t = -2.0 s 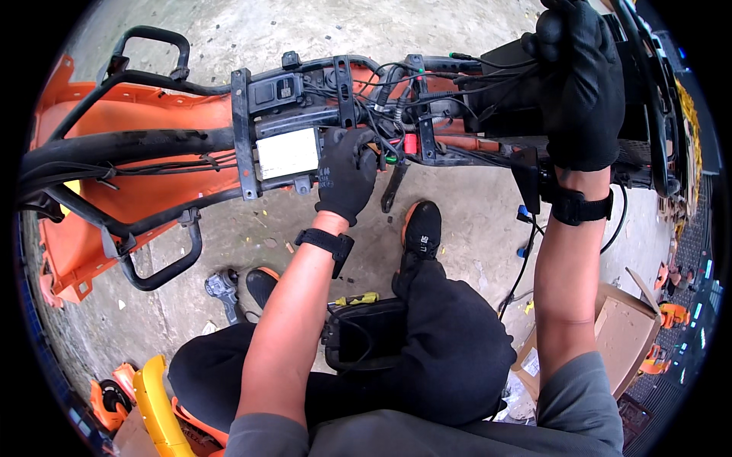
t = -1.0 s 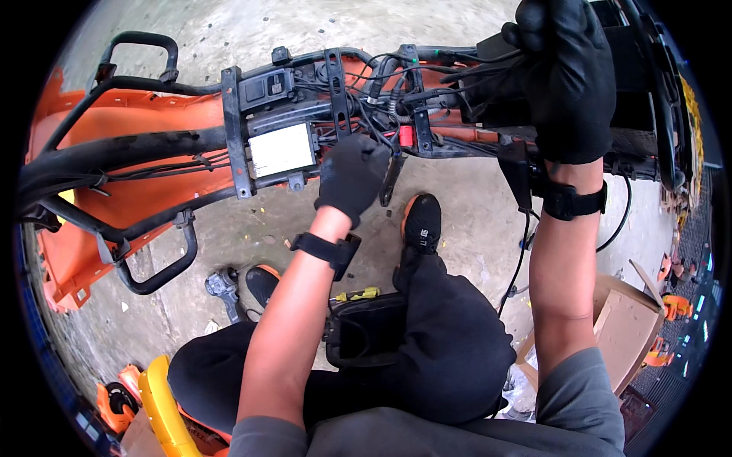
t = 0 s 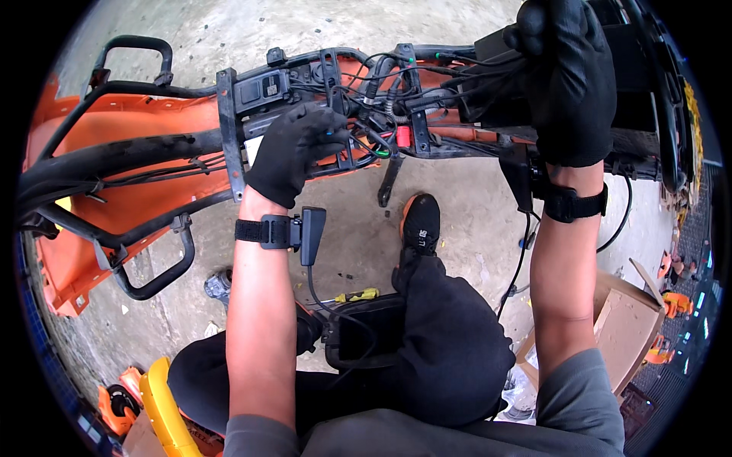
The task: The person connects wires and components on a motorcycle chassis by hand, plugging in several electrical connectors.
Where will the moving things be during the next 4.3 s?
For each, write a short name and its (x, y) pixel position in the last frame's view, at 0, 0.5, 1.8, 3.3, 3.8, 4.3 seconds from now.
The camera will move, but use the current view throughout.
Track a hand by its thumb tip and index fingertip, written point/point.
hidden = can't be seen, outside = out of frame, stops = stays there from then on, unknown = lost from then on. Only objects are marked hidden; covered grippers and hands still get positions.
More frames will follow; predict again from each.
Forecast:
black control module with white label and cables: hidden hidden hidden (520, 4) outside outside
left hand: (322, 108)/(333, 113) (349, 117)/(364, 105) (379, 138)/(377, 132) (389, 123)/(392, 125) (390, 132)/(396, 128) (396, 130)/(397, 117)
right hand: outside outside outside (542, 30)/(525, 28) (562, 35)/(530, 41) (565, 36)/(533, 41)

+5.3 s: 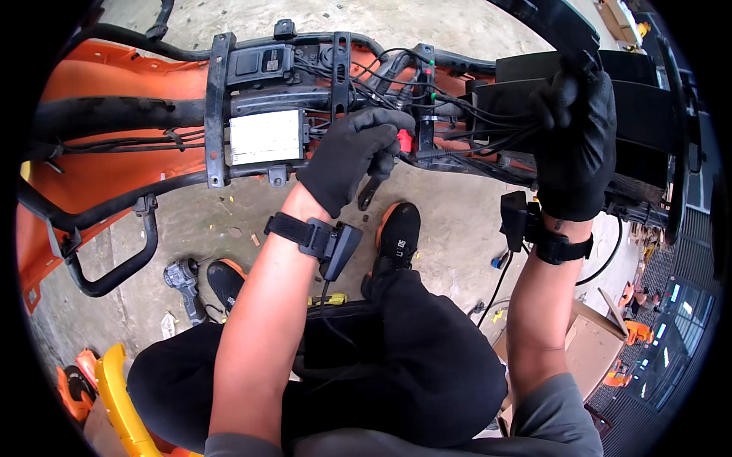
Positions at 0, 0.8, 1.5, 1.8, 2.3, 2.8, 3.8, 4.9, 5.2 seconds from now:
black control module with white label and cables: (549, 21) (460, 7) (381, 24) (357, 20) (260, 73) (250, 77) (251, 89) (273, 110) (275, 109)
thin black harness cable with plug: hidden hidden hidden hidden hidden (454, 195) (458, 216) (458, 187) (457, 185)
left hand: (395, 129)/(409, 123) (392, 119)/(419, 113) (397, 114)/(425, 105) (415, 145)/(430, 118) (391, 172)/(398, 149) (373, 141)/(391, 132) (338, 168)/(347, 164) (334, 159)/(354, 171) (337, 161)/(351, 172)
right hand: (606, 87)/(573, 54) (561, 53)/(525, 44) (458, 31)/(429, 36) (414, 34)/(383, 41) (298, 101)/(286, 90) (471, 171)/(452, 179) (421, 223)/(407, 208) (428, 218)/(417, 182) (426, 208)/(421, 175)

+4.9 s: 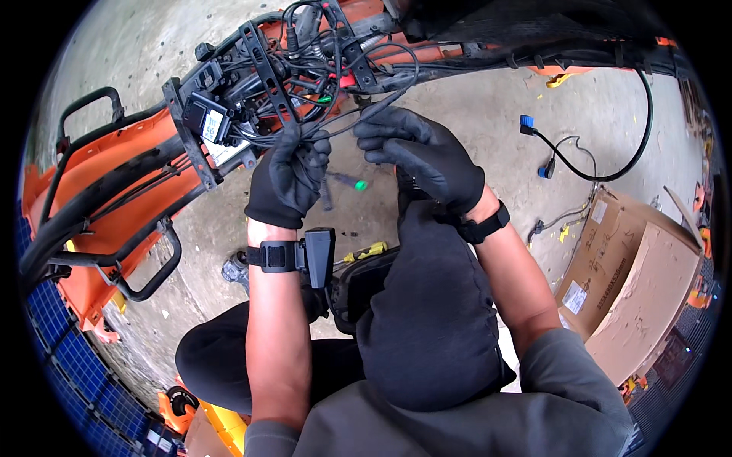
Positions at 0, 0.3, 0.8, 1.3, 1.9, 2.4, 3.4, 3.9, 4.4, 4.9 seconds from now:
thin black harness cable with plug: (395, 96) (394, 96) (392, 82) (392, 82) (403, 109) (395, 87) (391, 88) (404, 76) (400, 68) (382, 87)
left hand: (286, 125)/(312, 126) (291, 125)/(310, 127) (293, 115)/(310, 116) (301, 121)/(316, 117) (299, 140)/(318, 131) (291, 140)/(310, 137) (268, 148)/(271, 146) (270, 133)/(273, 134) (269, 139)/(280, 137) (261, 138)/(282, 131)
right hand: (389, 141)/(375, 109) (387, 132)/(374, 102) (385, 166)/(369, 132) (392, 152)/(376, 125) (387, 132)/(378, 124) (381, 106)/(370, 98) (384, 112)/(376, 114) (394, 107)/(387, 102) (405, 91)/(387, 83) (408, 125)/(402, 134)

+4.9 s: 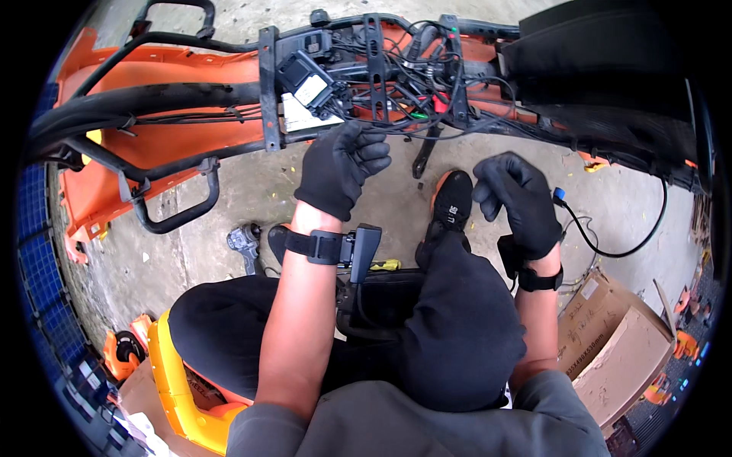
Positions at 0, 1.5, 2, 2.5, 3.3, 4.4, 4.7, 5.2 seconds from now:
black harness cable with round connector: hidden (429, 110) (409, 109) (408, 108) (412, 99) (404, 92) (410, 90) (411, 93)
left hand: (349, 123)/(368, 126) (402, 99)/(403, 94) (401, 93)/(403, 94) (401, 95)/(407, 95) (398, 86)/(407, 91) (397, 104)/(401, 82) (405, 103)/(405, 87) (403, 101)/(403, 86)
right hand: (489, 167)/(477, 172) (424, 123)/(411, 122) (418, 126)/(407, 118) (423, 128)/(415, 112) (423, 111)/(426, 102) (424, 81)/(430, 83) (425, 79)/(424, 85) (430, 79)/(423, 81)

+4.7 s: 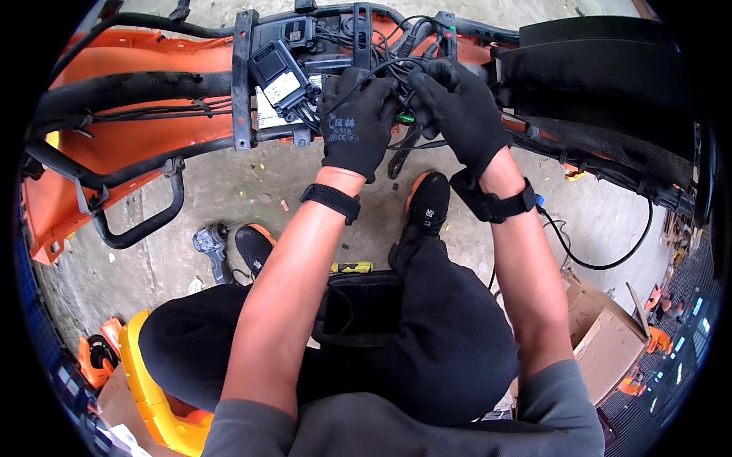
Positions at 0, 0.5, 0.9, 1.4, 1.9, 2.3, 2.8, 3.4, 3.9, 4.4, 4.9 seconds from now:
right hand: (418, 79)/(415, 86) (422, 79)/(413, 81) (427, 79)/(414, 78) (439, 85)/(419, 83) (443, 90)/(422, 84) (426, 85)/(419, 77) (415, 92)/(409, 84) (412, 91)/(407, 84) (414, 89)/(405, 80) (418, 86)/(409, 78) (413, 81)/(414, 85)

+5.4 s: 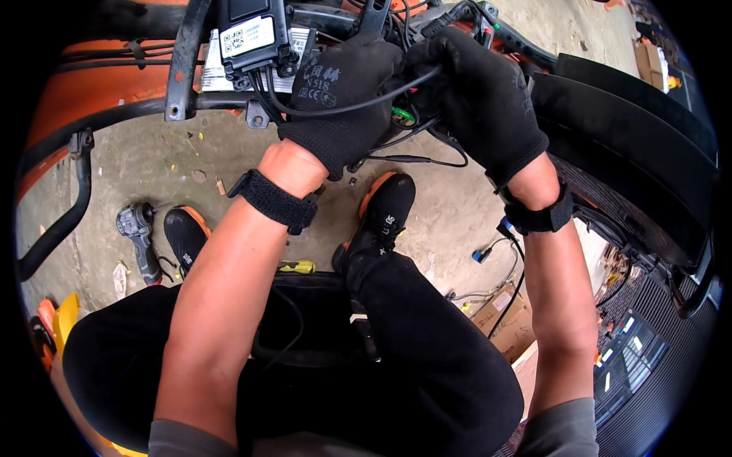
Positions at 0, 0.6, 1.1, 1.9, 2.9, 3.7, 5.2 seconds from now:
left hand: (391, 72)/(392, 68) (389, 74)/(394, 65) (390, 77)/(393, 69) (384, 79)/(393, 67) (393, 73)/(395, 67) (392, 75)/(390, 65) (394, 87)/(393, 73)
right hand: (429, 72)/(420, 59) (426, 83)/(429, 74) (427, 67)/(423, 71) (425, 65)/(425, 61) (431, 67)/(425, 61) (423, 67)/(419, 61) (436, 78)/(425, 55)

